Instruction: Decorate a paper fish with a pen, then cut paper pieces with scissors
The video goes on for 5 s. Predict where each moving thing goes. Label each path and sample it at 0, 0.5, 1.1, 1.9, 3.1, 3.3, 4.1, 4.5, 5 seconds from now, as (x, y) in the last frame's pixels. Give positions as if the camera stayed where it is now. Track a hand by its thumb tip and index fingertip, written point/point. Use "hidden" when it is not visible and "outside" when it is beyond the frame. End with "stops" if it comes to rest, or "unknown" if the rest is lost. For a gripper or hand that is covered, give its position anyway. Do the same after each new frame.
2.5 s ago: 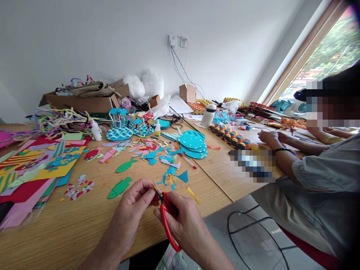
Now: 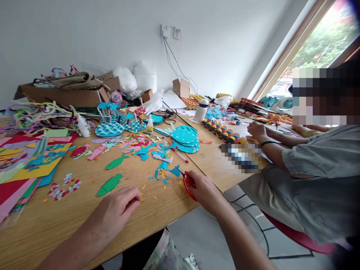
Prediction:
red-handled scissors: (186, 183) (181, 185) (176, 191) (172, 213) (168, 202) (172, 189) (170, 185) (169, 182) (157, 185)
yellow paper strip: hidden hidden (162, 188) (154, 178) (148, 178) (147, 178) (110, 180) (143, 190) (148, 191)
left hand: (139, 200)/(140, 208) (156, 200)/(157, 206) (163, 185)/(159, 195) (152, 179)/(150, 181) (161, 180)/(160, 181) (148, 177)/(146, 178) (119, 178)/(118, 178) (150, 191)/(148, 191) (154, 189)/(152, 194)
right hand: (188, 182)/(186, 183) (184, 185)/(183, 188) (169, 193)/(173, 192) (167, 210)/(175, 215) (159, 197)/(169, 206) (166, 189)/(172, 194) unknown

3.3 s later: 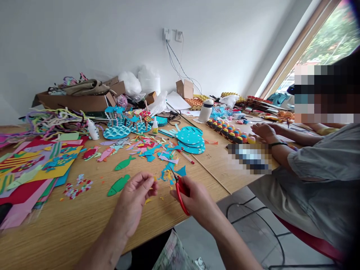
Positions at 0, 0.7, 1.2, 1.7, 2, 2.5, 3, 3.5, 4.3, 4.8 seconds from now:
red-handled scissors: (179, 190) (177, 186) (175, 183) (163, 186) (171, 195) (164, 210) (165, 210) (167, 211) stops
yellow paper strip: (155, 178) (126, 180) (154, 190) (158, 191) (153, 183) (153, 184) (153, 183) (153, 184) (154, 185) (155, 188)
left hand: (155, 178)/(153, 179) (128, 179)/(127, 179) (157, 192)/(155, 192) (161, 190)/(159, 195) (156, 183)/(155, 189) (156, 184)/(155, 185) (158, 185)/(158, 189) (157, 186)/(158, 190) (156, 187)/(156, 188) (157, 190)/(159, 193)

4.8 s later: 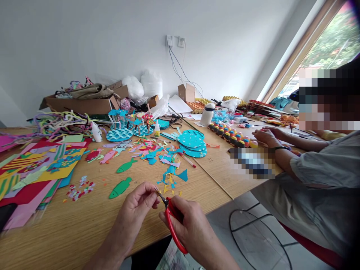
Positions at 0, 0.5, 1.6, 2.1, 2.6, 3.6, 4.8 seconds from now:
red-handled scissors: (169, 217) (171, 215) (176, 188) (166, 189) (163, 179) (160, 177) (158, 206)
yellow paper strip: (157, 191) (156, 191) (155, 192) (155, 193) (152, 185) (151, 183) (144, 181)
left hand: (159, 192)/(161, 196) (156, 190)/(157, 194) (156, 194)/(155, 195) (155, 189)/(155, 195) (152, 182)/(150, 191) (155, 175)/(151, 185) (147, 179)/(149, 183)
right hand: (162, 214)/(175, 220) (164, 213)/(177, 220) (167, 192)/(170, 190) (161, 192)/(163, 190) (156, 184)/(159, 182) (155, 177)/(156, 177) (152, 201)/(160, 203)

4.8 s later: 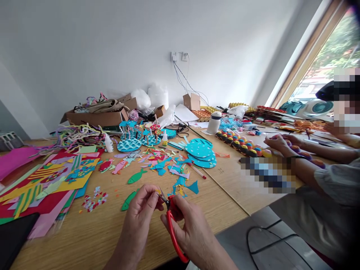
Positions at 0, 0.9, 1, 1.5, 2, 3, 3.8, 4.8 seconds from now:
red-handled scissors: (171, 221) (172, 221) (173, 221) (176, 222) (177, 222) (181, 197) (174, 224) (178, 229)
yellow paper strip: (157, 194) (160, 195) (160, 195) (162, 197) (161, 196) (168, 200) (162, 198) (162, 204)
left hand: (160, 192)/(161, 196) (163, 195)/(166, 199) (163, 195)/(165, 200) (163, 196)/(164, 200) (161, 194)/(162, 200) (164, 196)/(168, 201) (164, 197)/(165, 201) (165, 204)/(167, 211)
right hand: (165, 215)/(172, 218) (167, 217)/(176, 223) (167, 218)/(177, 223) (168, 219)/(182, 226) (169, 218)/(182, 227) (169, 199)/(175, 197) (167, 222)/(177, 225) (170, 230)/(184, 233)

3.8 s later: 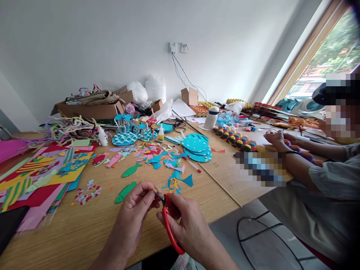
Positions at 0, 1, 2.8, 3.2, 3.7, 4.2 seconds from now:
red-handled scissors: (167, 215) (171, 220) (173, 193) (175, 192) (175, 192) (173, 197)
yellow paper strip: (155, 191) (155, 197) (163, 194) (164, 194) (163, 192) (161, 198)
left hand: (157, 189)/(158, 194) (158, 196)/(160, 203) (164, 195)/(163, 197) (165, 193)/(161, 200) (164, 192)/(162, 201) (161, 195)/(159, 202)
right hand: (160, 213)/(170, 216) (163, 221)/(177, 224) (165, 194)/(171, 195) (161, 193)/(169, 192) (161, 193)/(170, 191) (160, 195)/(167, 193)

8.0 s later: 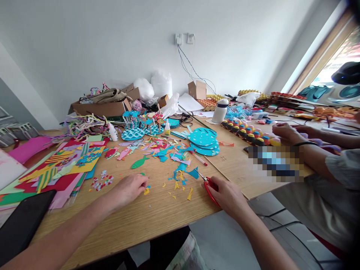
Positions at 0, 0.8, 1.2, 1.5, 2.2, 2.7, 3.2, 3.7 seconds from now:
left hand: (142, 186)/(143, 192) (140, 196)/(149, 190) (139, 200)/(148, 192) (142, 198)/(149, 188) (140, 188)/(147, 190) (145, 187)/(145, 192) stops

